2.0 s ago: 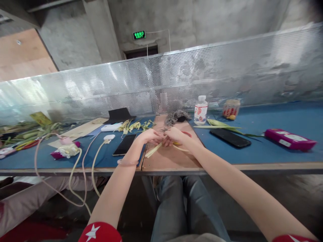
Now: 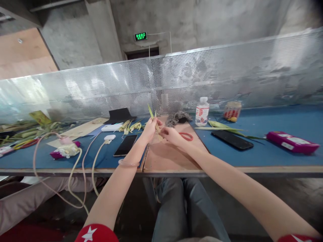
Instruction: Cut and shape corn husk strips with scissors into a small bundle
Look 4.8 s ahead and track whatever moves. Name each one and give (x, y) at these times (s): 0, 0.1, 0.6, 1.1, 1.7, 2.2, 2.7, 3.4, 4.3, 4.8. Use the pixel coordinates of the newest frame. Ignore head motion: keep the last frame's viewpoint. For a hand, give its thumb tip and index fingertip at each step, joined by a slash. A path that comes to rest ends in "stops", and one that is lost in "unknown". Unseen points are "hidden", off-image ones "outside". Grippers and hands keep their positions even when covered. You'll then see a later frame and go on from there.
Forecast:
left hand: (156, 117)/(158, 121) (157, 117)/(158, 120) (161, 118)/(160, 121) (160, 117)/(160, 120) (161, 116)/(156, 123) (161, 115)/(158, 125) (159, 115)/(159, 121) (155, 113)/(158, 116) (158, 115)/(160, 114) (159, 116)/(162, 121)
right hand: (157, 132)/(158, 133) (157, 131)/(158, 132) (157, 133)/(158, 135) (156, 136)/(157, 137) (155, 142)/(159, 142) (156, 141)/(157, 142) (155, 141)/(156, 141) (154, 142)/(155, 142) (154, 139)/(154, 139) unknown

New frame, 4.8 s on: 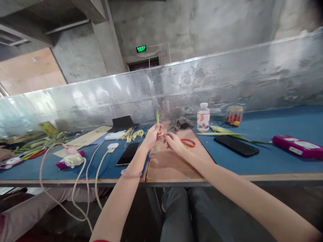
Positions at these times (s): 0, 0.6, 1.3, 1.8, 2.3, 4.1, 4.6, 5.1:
small green corn husk bundle with twine: (158, 129) (168, 130) (165, 134) (163, 134) (153, 126) (151, 130) (150, 123) (152, 125)
scissors with red and yellow handles: (185, 143) (185, 143) (185, 143) (185, 143) (178, 142) hidden (182, 137) (186, 137)
left hand: (161, 124)/(163, 129) (170, 132)/(171, 132) (169, 131)/(169, 135) (167, 130)/(168, 129) (153, 118)/(155, 124) (159, 127)/(160, 129) (157, 121)/(160, 123) (157, 121)/(158, 122)

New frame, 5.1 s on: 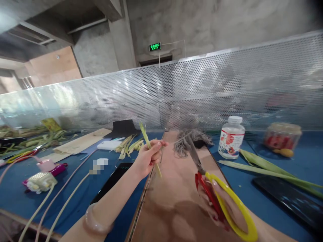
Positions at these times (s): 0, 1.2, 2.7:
small green corn husk bundle with twine: (151, 149) (157, 154) (169, 163)
scissors with red and yellow handles: (210, 186) (205, 194) hidden
left hand: (160, 144)/(162, 145) (168, 154)/(169, 156) (181, 166)/(180, 177)
right hand: (206, 179)/(204, 199) (204, 192)/(203, 218) unknown

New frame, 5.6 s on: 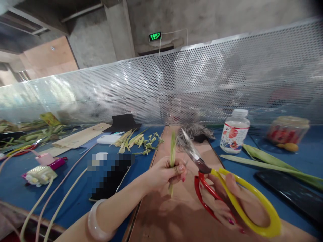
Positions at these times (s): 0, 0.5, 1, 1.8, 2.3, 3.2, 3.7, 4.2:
small green corn husk bundle with twine: (173, 163) (149, 143) (159, 158) (169, 158) (170, 162) (175, 160) (175, 164) (175, 159)
scissors with red and yellow handles: hidden (210, 162) (222, 170) stops
left hand: (186, 165)/(178, 176) (159, 135)/(162, 142) (175, 156)/(173, 167) (173, 146)/(176, 154) (174, 147)/(175, 156) (180, 161)/(185, 158) (181, 164)/(183, 163) (178, 154)/(177, 160)

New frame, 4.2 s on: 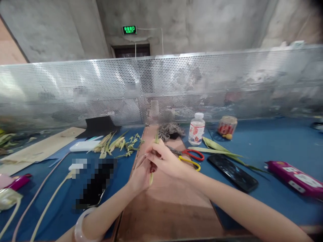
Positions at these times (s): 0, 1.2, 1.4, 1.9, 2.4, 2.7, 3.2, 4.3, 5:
small green corn husk bundle with twine: (154, 159) (155, 169) (154, 166) (154, 163) (153, 164) (152, 164) (151, 164) (154, 154) (155, 160)
left hand: (156, 155)/(155, 159) (159, 156)/(159, 162) (159, 156)/(155, 164) (158, 155)/(156, 162) (155, 153)/(153, 165) (155, 154)/(151, 168) (153, 153)/(151, 167) (154, 155)/(156, 153) (157, 163)/(161, 159)
right hand: (147, 155)/(147, 159) (164, 148)/(161, 150) (161, 156)/(161, 160) (163, 158)/(164, 164) (161, 161)/(162, 166) (162, 160)/(158, 165) (162, 162)/(160, 166) (161, 162)/(159, 163) (163, 158)/(161, 161)

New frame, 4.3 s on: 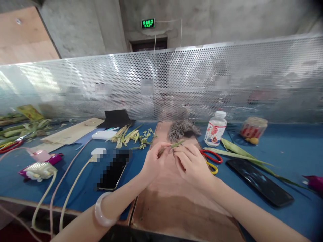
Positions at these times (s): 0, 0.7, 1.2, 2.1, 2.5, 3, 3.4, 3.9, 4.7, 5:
small green corn husk bundle with twine: (169, 149) (170, 155) (172, 155) (170, 152) (171, 153) (171, 153) (172, 156) (174, 161) (178, 160) (176, 153)
left hand: (169, 150)/(171, 148) (172, 157)/(175, 154) (174, 158)/(178, 159) (173, 153)/(173, 155) (174, 153)/(174, 155) (174, 154)/(174, 155) (177, 160)/(177, 158) (179, 164)/(180, 163) (180, 164)/(179, 163) (178, 157)/(178, 157)

